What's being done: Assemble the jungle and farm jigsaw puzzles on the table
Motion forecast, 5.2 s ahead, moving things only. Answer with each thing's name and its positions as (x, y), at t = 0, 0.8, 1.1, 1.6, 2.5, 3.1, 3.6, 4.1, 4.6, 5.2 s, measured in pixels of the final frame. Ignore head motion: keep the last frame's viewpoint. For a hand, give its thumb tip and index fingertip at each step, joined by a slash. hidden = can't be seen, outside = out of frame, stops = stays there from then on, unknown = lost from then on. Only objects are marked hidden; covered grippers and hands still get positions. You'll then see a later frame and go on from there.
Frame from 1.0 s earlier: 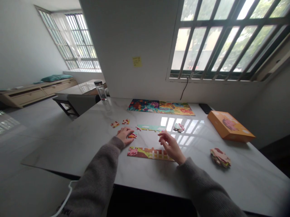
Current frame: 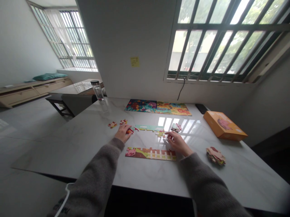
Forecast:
red-orange barn roof puzzle piece: (130, 131) (133, 128) (135, 128) (138, 126) stops
mint green corner puzzle piece: (176, 127) (176, 127) (176, 127) (176, 127) (176, 127) (176, 127) (154, 131) (153, 136) (153, 137) (137, 127)
left hand: (131, 132)/(132, 126) (133, 128)/(134, 127) (135, 130)/(137, 128) (137, 132)/(140, 128) (136, 130)/(139, 127) (137, 131)/(140, 129) (151, 134)/(152, 130) (150, 135)/(153, 134) (152, 142)/(154, 133) (136, 131)/(138, 124)
right hand: (169, 137)/(164, 135) (161, 135)/(157, 132) (164, 136)/(160, 133) (168, 134)/(164, 132) (177, 128)/(174, 124) (177, 128)/(178, 124) (154, 138)/(155, 128) (155, 137)/(154, 132) (155, 136)/(155, 134) (159, 135)/(157, 133)

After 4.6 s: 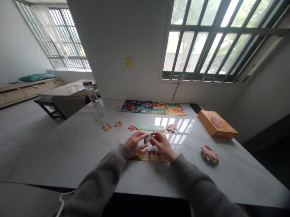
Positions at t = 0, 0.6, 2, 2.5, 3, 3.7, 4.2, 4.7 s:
mint green corner puzzle piece: (148, 139) (132, 129) (125, 127) stops
red and yellow barn puzzle piece: (171, 127) (171, 127) (171, 127) (171, 127) (172, 128) (164, 128) (151, 133) (153, 137)
left hand: (147, 144)/(149, 135) (131, 133)/(133, 126) (129, 132)/(130, 127) (131, 132)/(132, 127) (132, 132)/(133, 127) (140, 131)/(142, 129) (150, 136)/(149, 129) (150, 138)/(150, 131)
right hand: (150, 138)/(151, 136) (154, 137)/(152, 134) (162, 137)/(160, 132) (164, 138)/(161, 133) (174, 129)/(172, 126) (166, 132)/(165, 128) (155, 140)/(152, 132) (155, 138)/(154, 130)

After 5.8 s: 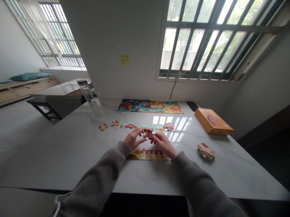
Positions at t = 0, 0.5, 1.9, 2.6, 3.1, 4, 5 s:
red and yellow barn puzzle piece: (148, 134) (148, 137) (121, 130) (120, 130) (120, 130) (120, 129) (122, 130)
left hand: (146, 139)/(147, 128) (149, 142)/(147, 137) (121, 133)/(122, 127) (120, 133)/(121, 129) (120, 133)/(122, 129) (120, 132)/(122, 129) (125, 129)/(128, 126)
right hand: (152, 136)/(152, 141) (154, 134)/(155, 139) (152, 138)/(149, 135) (125, 134)/(123, 128) (122, 135)/(122, 128) (126, 136)/(123, 127) (164, 130)/(164, 125)

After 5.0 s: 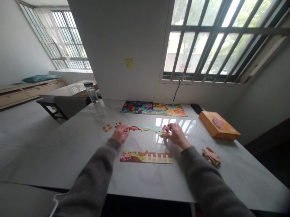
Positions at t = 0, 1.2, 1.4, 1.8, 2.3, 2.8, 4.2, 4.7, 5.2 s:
dark red and purple puzzle piece: (167, 129) (146, 141) (145, 141) (147, 140) (145, 139) (151, 144) (166, 138) (165, 137) (146, 139)
left hand: (128, 131)/(131, 128) (145, 139)/(146, 138) (144, 137)/(144, 133) (145, 141)/(147, 131) (143, 137)/(142, 136) (151, 139)/(150, 139) (159, 134)/(160, 132) (143, 131)/(144, 131) (144, 136)/(143, 134)
right hand: (167, 133)/(167, 128) (149, 140)/(150, 134) (147, 141)/(152, 141) (149, 138)/(153, 143) (152, 139)/(151, 136) (175, 133)/(172, 133) (168, 138)/(166, 133) (167, 137)/(167, 135) (149, 142)/(150, 144)

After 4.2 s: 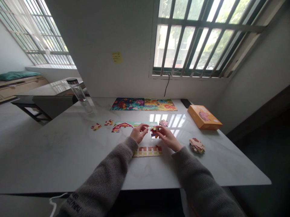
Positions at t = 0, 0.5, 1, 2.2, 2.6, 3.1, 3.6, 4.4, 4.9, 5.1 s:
dark red and purple puzzle piece: (155, 132) (154, 131) (136, 135) (117, 147) (118, 146) (115, 136) stops
left hand: (148, 129)/(149, 127) (132, 127)/(133, 127) (133, 131)/(133, 130) (117, 137)/(118, 134) (114, 152)/(116, 141) (110, 141)/(112, 136) (109, 139)/(114, 134) (110, 138)/(113, 133) stops
right hand: (156, 132)/(155, 127) (155, 131)/(156, 129) (138, 137)/(139, 139) (142, 141)/(138, 139) (142, 142)/(139, 139) (141, 143)/(138, 140) (126, 142)/(122, 141) (116, 141)/(112, 136) (148, 129)/(145, 125) (162, 125)/(164, 119)

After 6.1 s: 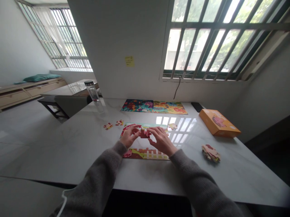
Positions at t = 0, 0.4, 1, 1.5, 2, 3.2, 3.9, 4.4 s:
pink and brown pig puzzle piece: (145, 133) (143, 137) (143, 136) (126, 140) (116, 152) (115, 154) stops
left hand: (140, 133)/(141, 127) (140, 135)/(142, 131) (142, 142)/(142, 131) (125, 144)/(126, 135) (115, 156)/(117, 147) (114, 157)/(118, 151) (117, 157)/(118, 151) (118, 158)/(120, 152)
right hand: (150, 138)/(145, 131) (148, 141)/(144, 130) (148, 141)/(146, 131) (149, 141)/(145, 132) (146, 145)/(141, 143) (123, 167)/(121, 155) (123, 165)/(121, 154) (124, 167)/(123, 155)

